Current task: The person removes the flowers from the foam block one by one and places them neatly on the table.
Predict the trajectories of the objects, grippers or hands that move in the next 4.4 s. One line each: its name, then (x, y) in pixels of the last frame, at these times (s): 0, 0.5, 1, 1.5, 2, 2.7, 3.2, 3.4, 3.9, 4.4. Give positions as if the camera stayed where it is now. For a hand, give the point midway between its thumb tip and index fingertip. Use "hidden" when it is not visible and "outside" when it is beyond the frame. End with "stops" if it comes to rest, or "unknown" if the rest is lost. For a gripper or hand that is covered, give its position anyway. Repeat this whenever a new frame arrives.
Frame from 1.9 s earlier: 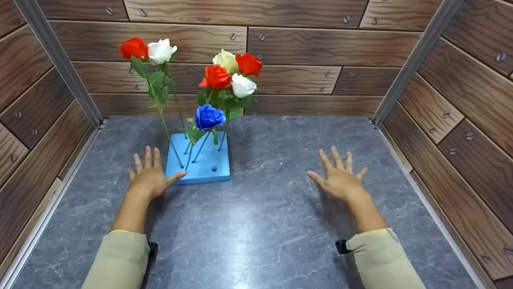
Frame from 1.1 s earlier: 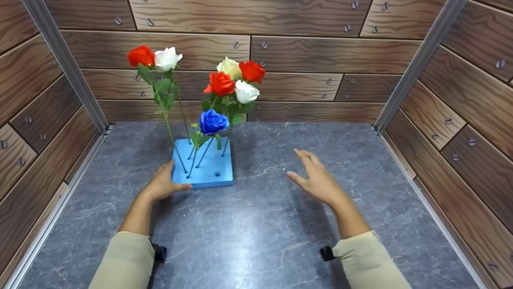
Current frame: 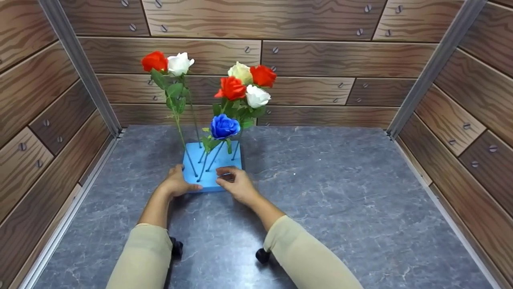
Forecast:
blue artificial rose: (211, 145) (211, 145) (210, 147) (220, 147) (216, 149) (228, 135) (243, 131) (247, 132) (274, 127) (290, 127)
right hand: (226, 178) (212, 177) (209, 177) (210, 176) (210, 175) (223, 169) (239, 167) (244, 168) (265, 166) (279, 168)

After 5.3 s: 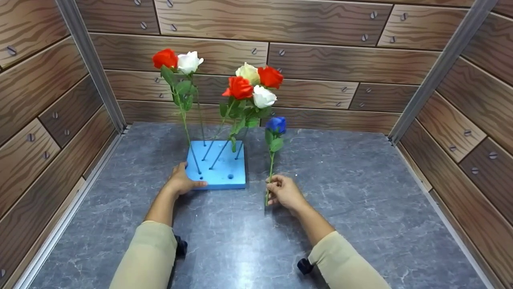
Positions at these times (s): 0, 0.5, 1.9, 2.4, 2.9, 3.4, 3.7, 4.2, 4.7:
blue artificial rose: (273, 149) (262, 159) (257, 164) stops
right hand: (274, 187) (269, 190) (266, 191) (267, 188) (258, 178) (242, 169) (234, 165) (228, 161) (226, 160)

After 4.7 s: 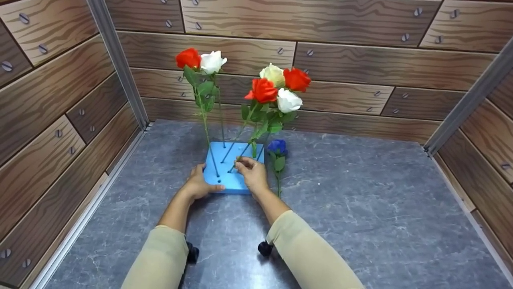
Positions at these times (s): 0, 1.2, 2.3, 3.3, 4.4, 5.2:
white artificial rose: (262, 130) (265, 133) (271, 140) (290, 129) (313, 137) (306, 154)
right hand: (245, 164) (244, 164) (247, 164) (263, 161) (291, 180) (302, 197)

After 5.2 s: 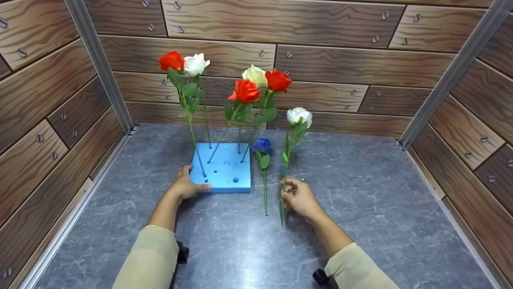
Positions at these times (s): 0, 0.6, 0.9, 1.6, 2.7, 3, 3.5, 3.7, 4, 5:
white artificial rose: (289, 150) (286, 165) (282, 168) (279, 168) (278, 169) (278, 163) stops
right hand: (287, 192) (291, 199) (290, 201) (289, 201) (288, 199) (284, 195) (270, 183) (264, 177) (262, 171) (255, 157)

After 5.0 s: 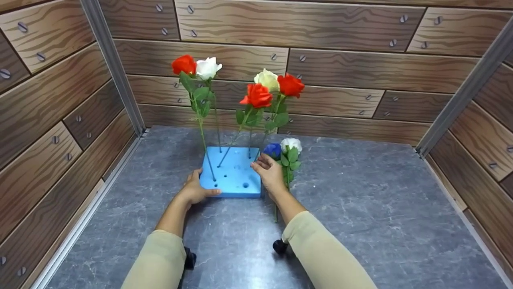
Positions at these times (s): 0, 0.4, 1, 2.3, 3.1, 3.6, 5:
red artificial rose: (273, 120) (271, 119) hidden (288, 127) (297, 118) (292, 123) (293, 144)

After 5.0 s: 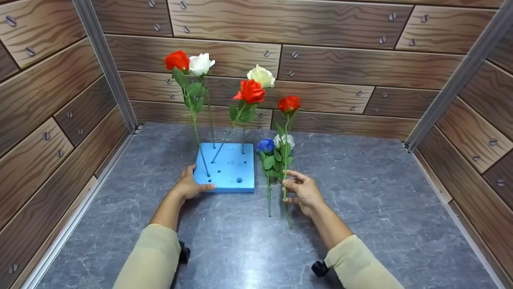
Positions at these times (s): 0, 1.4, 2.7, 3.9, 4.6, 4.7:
red artificial rose: (286, 140) (304, 167) stops
right hand: (290, 179) (317, 202) (313, 207) (294, 188) (251, 175) (246, 174)

